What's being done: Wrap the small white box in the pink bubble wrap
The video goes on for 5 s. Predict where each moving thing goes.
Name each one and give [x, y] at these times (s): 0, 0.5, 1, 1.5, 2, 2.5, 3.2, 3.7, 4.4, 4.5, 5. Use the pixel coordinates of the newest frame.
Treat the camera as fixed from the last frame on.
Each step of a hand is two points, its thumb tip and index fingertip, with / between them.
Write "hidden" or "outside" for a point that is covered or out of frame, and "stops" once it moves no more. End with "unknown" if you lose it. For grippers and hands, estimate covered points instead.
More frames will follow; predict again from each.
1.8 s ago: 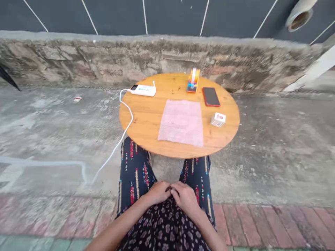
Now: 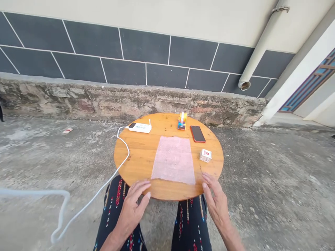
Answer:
left hand: [148, 194]/[151, 186] [137, 177]/[136, 162] [165, 178]/[168, 173] [164, 179]/[167, 175] [165, 171]/[170, 168] [164, 171]/[169, 168] [163, 171]/[168, 170] [163, 172]/[168, 170] [170, 157]/[178, 151] [168, 155]/[172, 150] [152, 173]/[156, 166]
right hand: [205, 185]/[202, 177] [237, 183]/[234, 170] [215, 170]/[216, 161] [204, 157]/[205, 148] [178, 156]/[175, 154] [180, 141]/[180, 140] [182, 150]/[180, 149] [182, 180]/[175, 172] [175, 162]/[172, 153] stops

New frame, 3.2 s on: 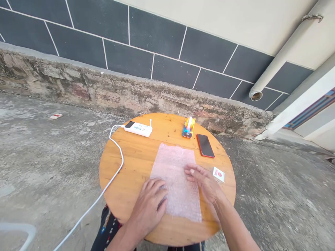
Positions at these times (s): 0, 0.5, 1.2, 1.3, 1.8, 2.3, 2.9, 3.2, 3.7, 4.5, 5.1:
small white box: [218, 175] [218, 175] [218, 175] [218, 175] [218, 175] [218, 175] [216, 178] [194, 180] [178, 176] [174, 175] [174, 174]
left hand: [163, 199]/[170, 197] [163, 200]/[169, 197] [174, 178]/[184, 171] [171, 174]/[177, 167] [147, 199]/[153, 188] [148, 198]/[152, 199] [148, 199]/[152, 200] stops
right hand: [191, 172]/[187, 169] [186, 215]/[179, 202] [178, 185]/[176, 171] [178, 185]/[176, 172] [177, 185]/[176, 173] [179, 184]/[177, 175] [219, 182]/[218, 170] [202, 190]/[201, 171] [182, 181]/[181, 167] [179, 181]/[174, 169] [183, 190]/[179, 180]

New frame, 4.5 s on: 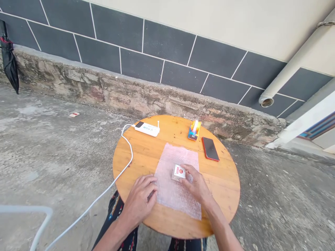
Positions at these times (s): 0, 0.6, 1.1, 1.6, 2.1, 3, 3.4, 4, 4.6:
pink bubble wrap sheet: [178, 179] [178, 179] [178, 179] [182, 167] [181, 166] [176, 172] [181, 169] [182, 171] [181, 173]
left hand: [153, 190]/[157, 194] [153, 191]/[157, 194] [164, 202]/[174, 190] [174, 173]/[178, 175] [176, 170]/[178, 173] [163, 192]/[170, 195] [172, 179]/[176, 182] [179, 170]/[178, 173] [178, 174]/[178, 171]
right hand: [183, 179]/[180, 166] [187, 186]/[184, 176] [189, 202]/[183, 206] [195, 182]/[194, 186] [195, 173]/[195, 180] [185, 176]/[180, 164] [193, 190]/[192, 171] [197, 175]/[197, 178] [207, 181]/[204, 175]

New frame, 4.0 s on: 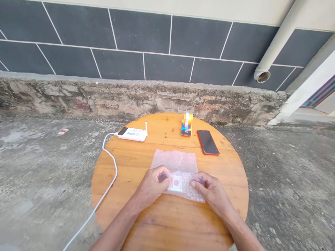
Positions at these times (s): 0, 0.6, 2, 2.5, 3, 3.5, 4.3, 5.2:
pink bubble wrap sheet: [175, 176] [175, 180] [172, 179] [172, 178] [176, 176] [181, 177] [181, 180] [182, 181]
left hand: [169, 179]/[169, 183] [168, 184]/[169, 180] [156, 187]/[153, 192] [155, 184]/[147, 172] [165, 182]/[164, 184] [171, 196]/[175, 186] [172, 199]/[177, 202] [172, 194]/[177, 201]
right hand: [192, 181]/[193, 185] [204, 187]/[201, 179] [177, 192]/[173, 192] [175, 194]/[173, 192] [174, 193]/[171, 190] [180, 194]/[176, 179] [185, 198]/[179, 175] [192, 191]/[197, 191]

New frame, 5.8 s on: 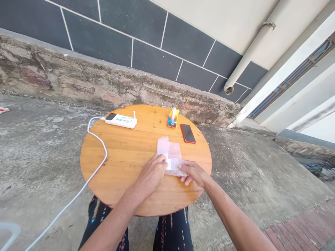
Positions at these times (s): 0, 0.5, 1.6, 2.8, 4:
pink bubble wrap sheet: [171, 158] [170, 158] [166, 155] stops
right hand: [178, 167]/[177, 169] [176, 165]/[180, 169] [171, 168]/[166, 160] [173, 169]/[170, 156] [167, 151]/[167, 156]

